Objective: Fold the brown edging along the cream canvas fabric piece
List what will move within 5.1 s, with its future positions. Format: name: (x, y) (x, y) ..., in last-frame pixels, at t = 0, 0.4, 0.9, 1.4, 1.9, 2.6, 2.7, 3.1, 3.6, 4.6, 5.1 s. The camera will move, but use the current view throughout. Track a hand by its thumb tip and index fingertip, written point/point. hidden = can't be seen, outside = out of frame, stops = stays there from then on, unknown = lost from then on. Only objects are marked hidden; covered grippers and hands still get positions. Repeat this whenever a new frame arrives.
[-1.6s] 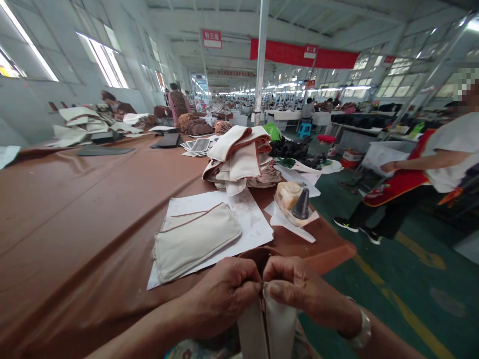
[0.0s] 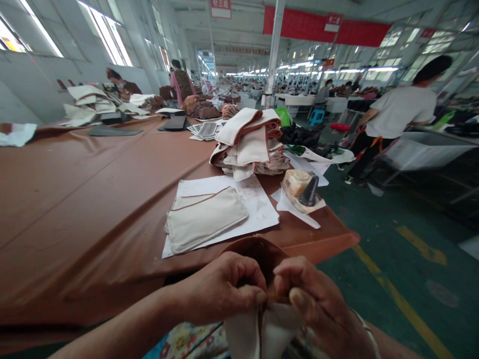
cream canvas pouch with brown edging: (260, 324) (263, 327) (267, 318) (271, 312) (269, 316) (260, 321) (260, 321) (263, 316) (264, 328) hidden hidden
left hand: (264, 303)/(262, 305) (257, 297)/(260, 302) (249, 300)/(258, 299) (241, 290)/(253, 285) (244, 292)/(243, 297) (245, 280)/(244, 294) (243, 276)/(244, 288) (245, 277)/(247, 290) (259, 293)/(239, 311) unknown
right hand: (288, 294)/(275, 282) (268, 293)/(277, 308) (270, 293)/(282, 304) (271, 286)/(274, 298) (265, 289)/(255, 292) (266, 304)/(256, 311) (268, 306)/(261, 315) (264, 297)/(261, 306) (272, 302)/(266, 312) unknown

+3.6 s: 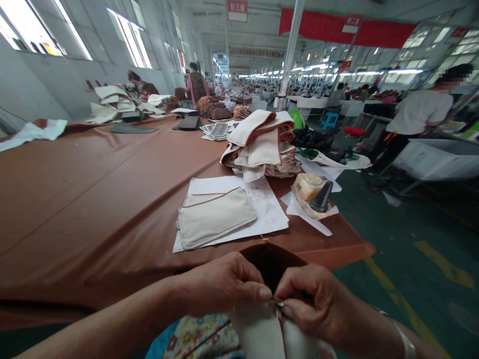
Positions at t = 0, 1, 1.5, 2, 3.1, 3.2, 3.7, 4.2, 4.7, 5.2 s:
cream canvas pouch with brown edging: (273, 331) hidden hidden (251, 117) (253, 130) stops
cream canvas pouch with brown edging: (216, 216) (216, 216) (216, 216) (216, 216) (207, 230) (206, 231) (200, 234) (40, 345) (214, 330) (233, 297)

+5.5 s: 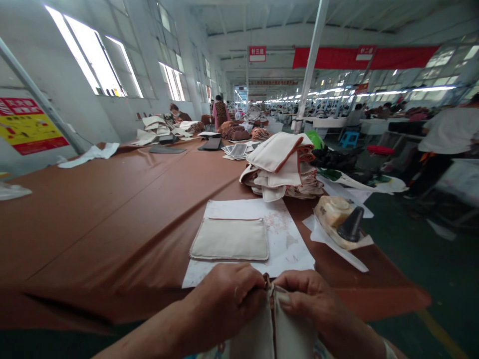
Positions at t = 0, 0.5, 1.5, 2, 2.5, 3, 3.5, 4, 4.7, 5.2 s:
cream canvas pouch with brown edging: (269, 327) (271, 333) (279, 340) (284, 344) (283, 350) outside outside (286, 358) (283, 346) (287, 350)
left hand: (259, 290)/(261, 298) (259, 292)/(264, 299) (276, 295)/(271, 312) (282, 309)/(279, 315) (282, 313)/(278, 317) (282, 338)/(284, 338) (291, 319)/(279, 331) (290, 313)/(277, 326) (281, 291)/(278, 324) (274, 322)/(260, 331)
right hand: (276, 299)/(270, 305) (280, 308)/(277, 321) (284, 296)/(294, 320) (287, 297)/(295, 313) (283, 307)/(288, 313) (295, 335)/(291, 351) (300, 341)/(293, 342) (288, 313)/(303, 334) (288, 307)/(299, 325) (290, 308)/(306, 328)

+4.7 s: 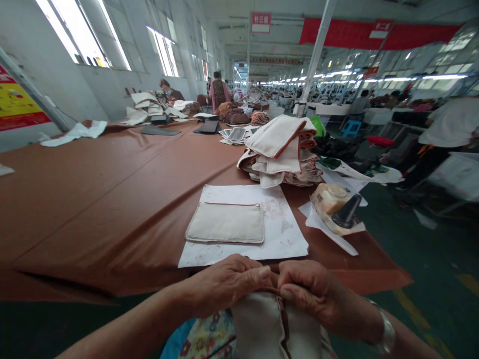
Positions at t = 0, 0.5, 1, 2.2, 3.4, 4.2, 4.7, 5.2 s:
cream canvas pouch with brown edging: (275, 325) (278, 329) (236, 355) (241, 330) (267, 320) (269, 323) (267, 327) (265, 334)
left hand: (277, 276)/(272, 306) (268, 304)/(253, 311) (270, 321)/(254, 320) (267, 314)/(258, 264) (278, 297)/(271, 298) (272, 293)/(269, 289) (272, 291)/(266, 295) (274, 288)/(267, 301)
right hand: (282, 290)/(292, 306) (285, 291)/(298, 308) (272, 342)/(275, 328) (262, 296)/(265, 301) (281, 270)/(281, 283) (273, 284)/(278, 293) (271, 286)/(273, 291) (287, 305)/(273, 308)

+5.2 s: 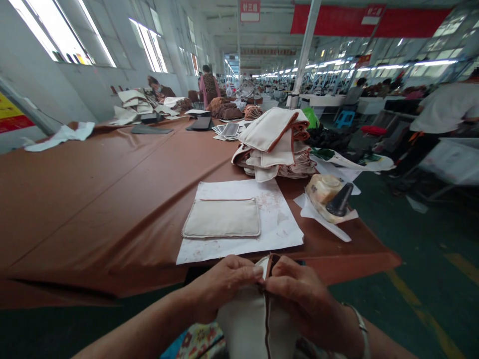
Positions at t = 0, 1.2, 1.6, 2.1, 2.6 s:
cream canvas pouch with brown edging: (257, 319) (264, 322) (266, 317) (268, 317) (269, 326)
left hand: (266, 276)/(260, 289) (253, 253)/(261, 289) (246, 282)/(257, 287) (247, 287)/(250, 294) (246, 286)/(251, 295)
right hand: (279, 291)/(264, 295) (277, 288)/(281, 301) (271, 284)/(264, 292) (270, 283)/(261, 292) (274, 291)/(273, 298)

